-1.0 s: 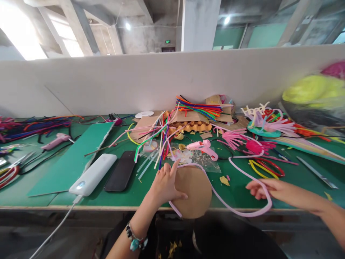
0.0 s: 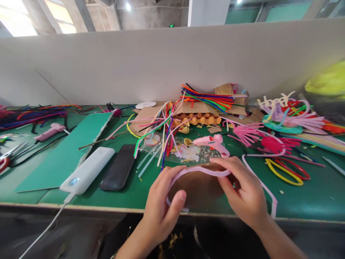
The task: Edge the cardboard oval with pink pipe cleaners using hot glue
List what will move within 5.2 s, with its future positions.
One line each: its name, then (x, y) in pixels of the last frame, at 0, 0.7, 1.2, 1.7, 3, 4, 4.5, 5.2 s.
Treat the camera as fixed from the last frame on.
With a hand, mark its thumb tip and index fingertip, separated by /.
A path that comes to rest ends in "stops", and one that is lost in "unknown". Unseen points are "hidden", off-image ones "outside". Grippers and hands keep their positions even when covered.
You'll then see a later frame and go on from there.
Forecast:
brown cardboard oval: (198, 191) (198, 183) (197, 186) (199, 181) (196, 181) (186, 176) (187, 177) (196, 183)
long light pink pipe cleaner: (216, 173) (207, 170) (200, 175) (207, 175) (207, 171) (204, 152) (205, 152) (197, 142)
left hand: (183, 186)/(188, 169) (179, 176)/(191, 172) (190, 188)/(194, 179) (186, 187)/(194, 185) (183, 187)/(191, 187) (168, 176)/(175, 172) (168, 175)/(173, 172) (174, 169)/(178, 166)
right hand: (219, 171)/(209, 163) (207, 171)/(210, 164) (208, 176)/(209, 180) (211, 178)/(219, 176) (209, 171)/(216, 165) (256, 173)/(258, 185) (247, 165)/(251, 184) (238, 159)/(242, 172)

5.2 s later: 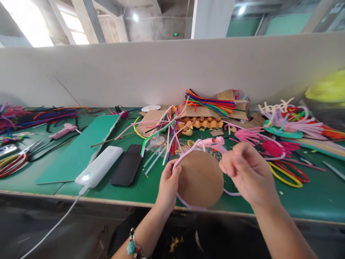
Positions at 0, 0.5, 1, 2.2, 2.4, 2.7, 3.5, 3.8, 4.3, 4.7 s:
brown cardboard oval: (200, 179) (194, 175) (195, 189) (195, 180) stops
long light pink pipe cleaner: (201, 142) (191, 148) (196, 200) (218, 180) stops
pink hot glue gun: (214, 142) (214, 142) (214, 142) (214, 142) (214, 142) (214, 142) (214, 142) (222, 144) stops
translucent glue stick: (151, 158) (151, 158) (146, 164) (215, 160) (227, 150) (234, 145) (263, 133) (250, 133) (248, 134) (246, 134)
left hand: (179, 166)/(183, 164) (184, 178)/(176, 153) (183, 177)/(176, 158) (225, 152)/(225, 139) (229, 150)/(234, 146) (229, 140)/(233, 144) (215, 130)/(214, 136) (218, 142)/(221, 136) (220, 142)/(221, 140) (220, 141)/(221, 140)
right hand: (237, 155)/(240, 166) (197, 132)/(202, 140) (142, 165)/(141, 159) (226, 149)/(231, 150) (228, 153)/(230, 152) (236, 146)/(232, 145) (306, 116)/(297, 121) (283, 121)/(277, 126) (276, 123)/(271, 128) (270, 129)/(267, 130)

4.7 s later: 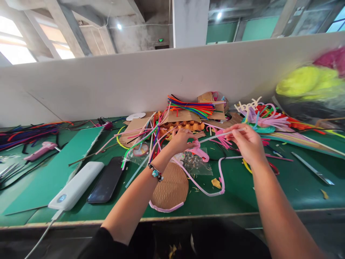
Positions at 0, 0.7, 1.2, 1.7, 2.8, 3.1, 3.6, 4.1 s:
pink hot glue gun: (197, 149) (196, 149) (196, 149) (196, 149) (192, 145) (200, 125) (209, 129) (206, 134)
translucent glue stick: (218, 136) (216, 139) (215, 139) (215, 139) (218, 136) (230, 122) (238, 128) (231, 134)
left hand: (197, 145)/(198, 143) (196, 145)/(197, 144) (196, 145)/(198, 144) (198, 146)/(198, 144) (149, 179)/(149, 169) (138, 169)/(140, 161) (148, 180)/(148, 165) (156, 184)/(150, 160)
right hand: (232, 131)/(231, 132) (224, 136)/(221, 140) (218, 139)/(217, 140) (217, 138)/(217, 141) (193, 150)/(193, 147) (200, 132)/(201, 128) (198, 141)/(207, 138) (198, 145)/(205, 143)

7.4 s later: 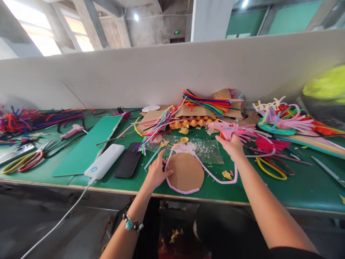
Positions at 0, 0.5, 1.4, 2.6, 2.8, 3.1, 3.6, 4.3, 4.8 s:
brown cardboard oval: (185, 172) (191, 175) (188, 173) (180, 173) (180, 173) (180, 173) (180, 173) (185, 177) (182, 174)
pink hot glue gun: (224, 127) (218, 134) (221, 132) (218, 134) (217, 135) (217, 135) (215, 136) (218, 135) (223, 132)
translucent glue stick: (257, 132) (249, 135) (252, 135) (247, 136) (247, 136) (247, 136) (244, 134) (247, 135) (254, 134)
translucent glue stick: (153, 158) (153, 158) (153, 158) (160, 147) (159, 147) (156, 152) (152, 158) stops
left hand: (169, 172)/(167, 150) (173, 160)/(178, 156) (178, 168)/(169, 143) (161, 152)/(164, 146) (159, 149)/(161, 151) (152, 149)/(150, 159) (168, 173)/(163, 152) (174, 177)/(165, 150) (171, 171)/(164, 143)
right hand: (215, 136)/(222, 137) (211, 142)/(217, 142) (213, 141)/(220, 143) (210, 143)/(217, 143) (209, 143)/(217, 143) (209, 143)/(216, 144) (206, 145)/(216, 146) (209, 144)/(217, 145) (213, 141)/(221, 143)

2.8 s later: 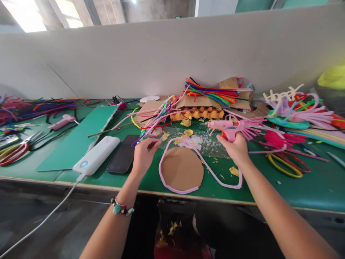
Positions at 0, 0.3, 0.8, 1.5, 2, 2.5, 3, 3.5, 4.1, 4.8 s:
brown cardboard oval: (182, 170) (182, 170) (183, 170) (188, 174) (185, 171) (172, 147) (182, 165) (175, 157) (173, 163) (175, 163)
long light pink pipe cleaner: (209, 168) (209, 168) (208, 169) (211, 172) (210, 172) (197, 160) (217, 159) (202, 162) (199, 165) (200, 164)
pink hot glue gun: (226, 127) (226, 127) (224, 128) (227, 127) (234, 123) (234, 122) (254, 106) (246, 137) (233, 142) (232, 139)
translucent glue stick: (264, 127) (264, 128) (261, 125) (265, 127) (274, 125) (276, 126) (313, 104) (304, 115) (282, 122) (281, 122)
translucent glue stick: (158, 140) (155, 145) (150, 152) stops
left hand: (159, 142)/(161, 145) (150, 142)/(148, 154) (169, 169)/(163, 145) (175, 173)/(166, 143) (173, 167)/(165, 136) (166, 150)/(150, 122) (175, 170)/(172, 144) (166, 165)/(160, 145) (167, 164)/(173, 154) (167, 162)/(173, 153)
right hand: (217, 136)/(226, 136) (216, 136)/(224, 137) (213, 138)/(225, 139) (216, 137)/(226, 139) (221, 134)/(230, 136) (222, 133)/(231, 135) (233, 122)/(243, 127) (228, 148)/(245, 160) (218, 150)/(240, 164) (220, 149)/(239, 161)

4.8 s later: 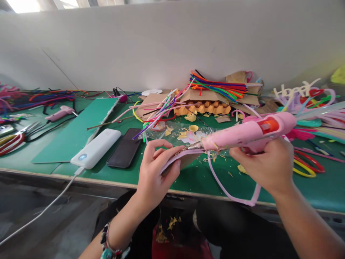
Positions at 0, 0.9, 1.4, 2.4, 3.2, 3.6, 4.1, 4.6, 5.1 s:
pink hot glue gun: (251, 133) (249, 131) (249, 130) (250, 128) (248, 127) (251, 126) (249, 126) stops
translucent glue stick: (320, 112) (315, 109) (317, 109) (318, 109) (316, 108) (320, 108) (317, 108) stops
left hand: (175, 157)/(182, 148) (174, 157)/(180, 148) (173, 157)/(179, 149) (171, 156)/(177, 150) (169, 156)/(176, 150) (169, 156)/(173, 152) stops
right hand: (235, 144)/(259, 158) (237, 143)/(257, 156) (240, 142)/(256, 155) (240, 141)/(254, 150) (240, 140)/(256, 148) (241, 140)/(259, 147) (241, 141)/(257, 147) (241, 140)/(257, 146) (241, 138)/(258, 144)

